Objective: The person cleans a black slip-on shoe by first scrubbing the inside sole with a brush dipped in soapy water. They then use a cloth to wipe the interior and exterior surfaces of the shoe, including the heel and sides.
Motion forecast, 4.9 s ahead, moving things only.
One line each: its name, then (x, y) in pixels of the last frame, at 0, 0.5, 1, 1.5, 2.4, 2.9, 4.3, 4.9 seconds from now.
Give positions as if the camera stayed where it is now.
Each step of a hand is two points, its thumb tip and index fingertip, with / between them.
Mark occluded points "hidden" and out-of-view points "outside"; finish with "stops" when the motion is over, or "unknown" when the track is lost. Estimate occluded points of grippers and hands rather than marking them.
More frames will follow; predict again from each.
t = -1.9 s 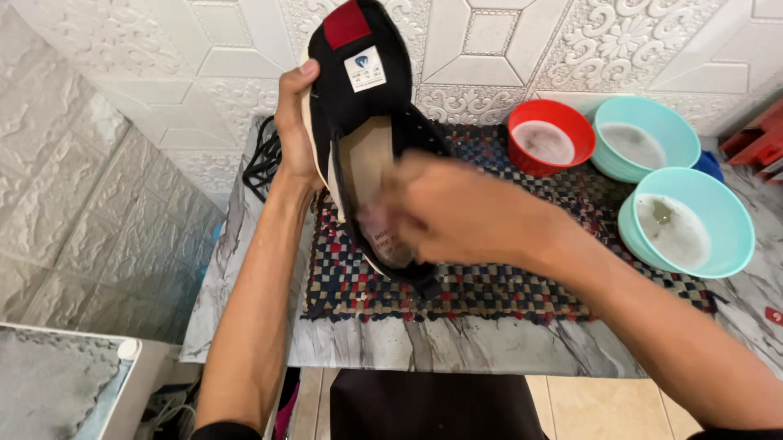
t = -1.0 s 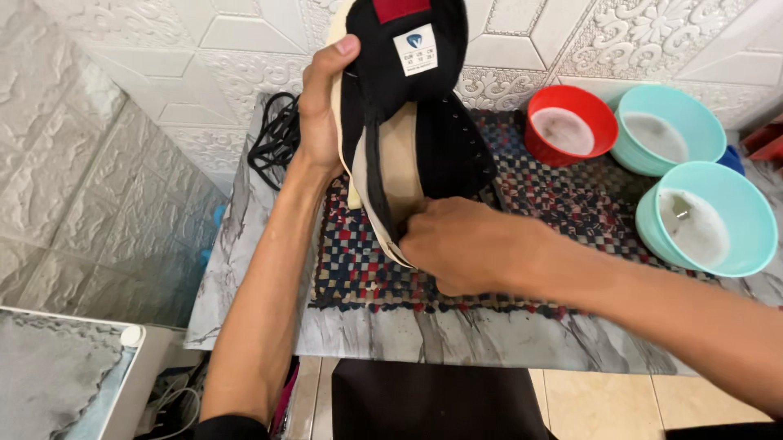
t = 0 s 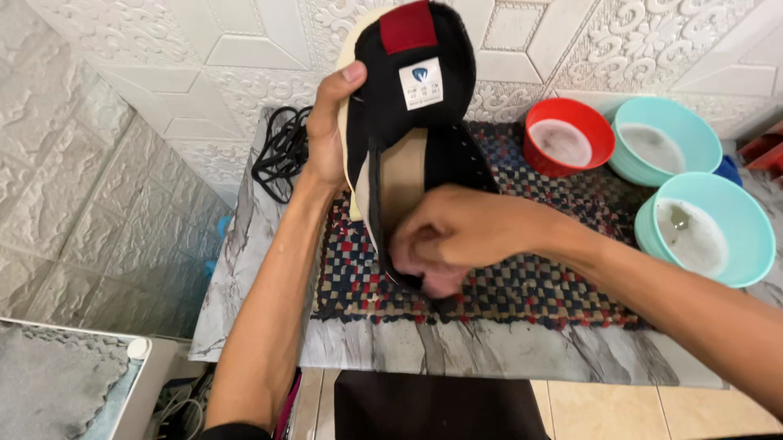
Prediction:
black sneaker with cream sole: (410, 147) (398, 141) (409, 144) (411, 144) (394, 149) (391, 150) (390, 163) (380, 166)
dusty pink cloth: (431, 266) (390, 227) (411, 219) (428, 211) (562, 271) hidden outside outside
left hand: (359, 72)/(412, 49) (342, 68)/(385, 54) (346, 77)/(396, 48) (348, 75)/(394, 51) (331, 71)/(380, 57) (326, 68)/(371, 54) (323, 68)/(369, 62) (292, 64)/(386, 34)
right hand: (428, 253)/(427, 267) (394, 260)/(396, 266) (427, 280)/(411, 278) (440, 278)/(438, 279) (564, 227)/(496, 243) outside/(779, 146) (449, 232)/(442, 208) (432, 256)/(432, 172)

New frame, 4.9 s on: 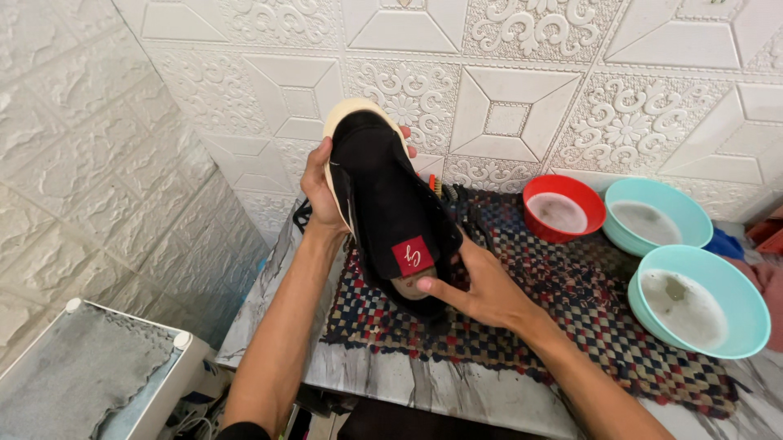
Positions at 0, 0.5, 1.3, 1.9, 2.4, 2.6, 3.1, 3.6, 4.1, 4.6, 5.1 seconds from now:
black cleaning brush: (484, 243) (484, 243) (540, 171) (694, 211) (732, 239) (554, 201) (439, 114) (421, 129) (398, 141) (400, 135) (426, 142)
left hand: (330, 143)/(395, 127) (343, 138)/(379, 123) (355, 132)/(393, 128) (345, 132)/(399, 123) (352, 134)/(393, 119) (354, 132)/(394, 115) (351, 136)/(382, 115) (349, 120)/(388, 120) (333, 124)/(390, 127) (324, 122)/(388, 120) (331, 121)/(388, 120)
right hand: (422, 289)/(429, 224) (537, 195)/(525, 207) (549, 200)/(554, 191) (711, 235)/(718, 222) (767, 285)/(763, 250) (584, 227)/(564, 201) (403, 123)/(414, 127) (376, 142)/(390, 146) (361, 154)/(373, 162) (364, 146)/(375, 156) (419, 148)/(430, 151)

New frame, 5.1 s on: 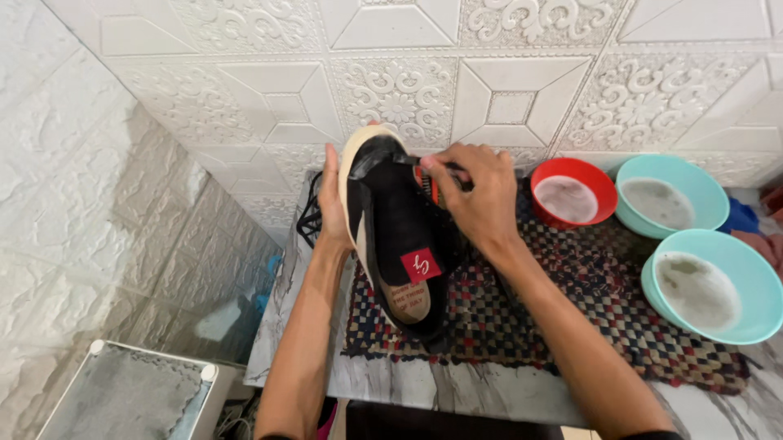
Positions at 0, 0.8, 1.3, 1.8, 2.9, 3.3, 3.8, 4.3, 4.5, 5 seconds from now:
dusty pink cloth: (766, 247) (766, 247) (766, 247) (766, 247) (766, 247) (766, 247) outside (540, 154) (386, 137) (376, 150)
black cleaning brush: (431, 166) (422, 160) (421, 153) (431, 142) (514, 247) (521, 259) stops
left hand: (327, 149)/(388, 142) (330, 149)/(387, 142) (345, 143)/(393, 139) (340, 147)/(385, 137) (334, 156)/(371, 142) (346, 158)/(385, 133) (345, 154)/(385, 131) (349, 152)/(390, 131) (353, 158)/(389, 157) (343, 152)/(388, 139)
right hand: (423, 171)/(435, 174) (385, 173)/(397, 177) (378, 165)/(394, 164) (387, 146)/(409, 150) (538, 243)/(542, 228) outside outside (568, 124)/(553, 100) (386, 192)/(390, 152) (420, 186)/(383, 181)

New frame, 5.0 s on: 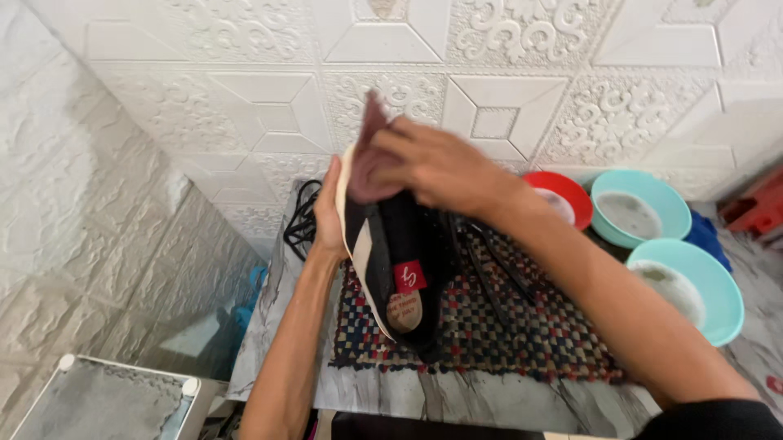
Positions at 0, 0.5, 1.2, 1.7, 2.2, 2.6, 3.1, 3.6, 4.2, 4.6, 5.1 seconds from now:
dusty pink cloth: (373, 159) (405, 126) (436, 97) (398, 123) (412, 174) (401, 183) (572, 259) (771, 348) stops
left hand: (342, 161)/(386, 149) (345, 167)/(387, 161) (343, 167)/(384, 146) (343, 170)/(381, 164) (337, 172)/(376, 157) (339, 167)/(379, 143) (342, 161)/(380, 154) (353, 169)/(386, 171) (367, 172)/(394, 180) (366, 171)/(395, 177) (367, 167)/(379, 163)
right hand: (416, 195)/(380, 189) (427, 155)/(394, 149) (461, 114)/(429, 99) (377, 136)/(364, 156) (419, 185)/(387, 186) (407, 216)/(388, 202) unknown

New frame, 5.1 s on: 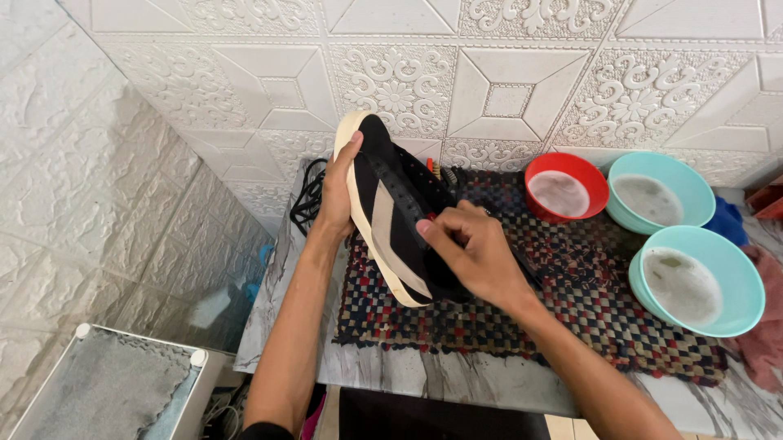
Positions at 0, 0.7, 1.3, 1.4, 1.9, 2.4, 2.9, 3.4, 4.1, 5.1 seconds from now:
black sneaker with cream sole: (398, 214) (396, 212) (393, 200) (391, 194) (399, 183) (426, 147) (436, 152) (446, 152) (418, 173) (413, 184)
left hand: (362, 142)/(376, 139) (336, 130)/(367, 145) (323, 135)/(354, 146) (315, 132)/(350, 142) (307, 143)/(351, 145) (327, 142)/(326, 130) (352, 145)/(328, 134) (340, 149)/(343, 132) (339, 156)/(394, 130) (353, 153)/(397, 133)
right hand: (423, 232)/(435, 257) (433, 202)/(431, 192) (428, 146)/(434, 97) (441, 146)/(454, 102) (440, 272)/(458, 176) (498, 229)/(520, 157) (538, 209)/(522, 163) (548, 205)/(530, 161) (452, 277)/(475, 226) (427, 261)/(429, 262)

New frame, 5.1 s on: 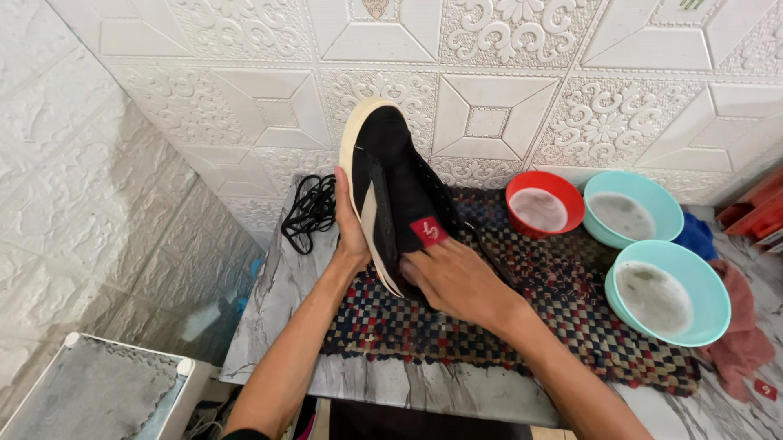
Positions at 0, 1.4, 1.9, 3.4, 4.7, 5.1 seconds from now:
black sneaker with cream sole: (394, 198) (411, 214) (408, 207) (515, 232) (566, 244) (622, 253)
left hand: (337, 168)/(381, 151) (394, 186)/(412, 184) (393, 187)/(405, 184) (398, 191)/(402, 185) (411, 202)/(406, 174) (406, 195)/(403, 186)
right hand: (406, 271)/(409, 272) (427, 167)/(466, 119) (437, 227)/(445, 195) (539, 347)/(590, 312) (587, 365)/(658, 330) (628, 378)/(724, 348)

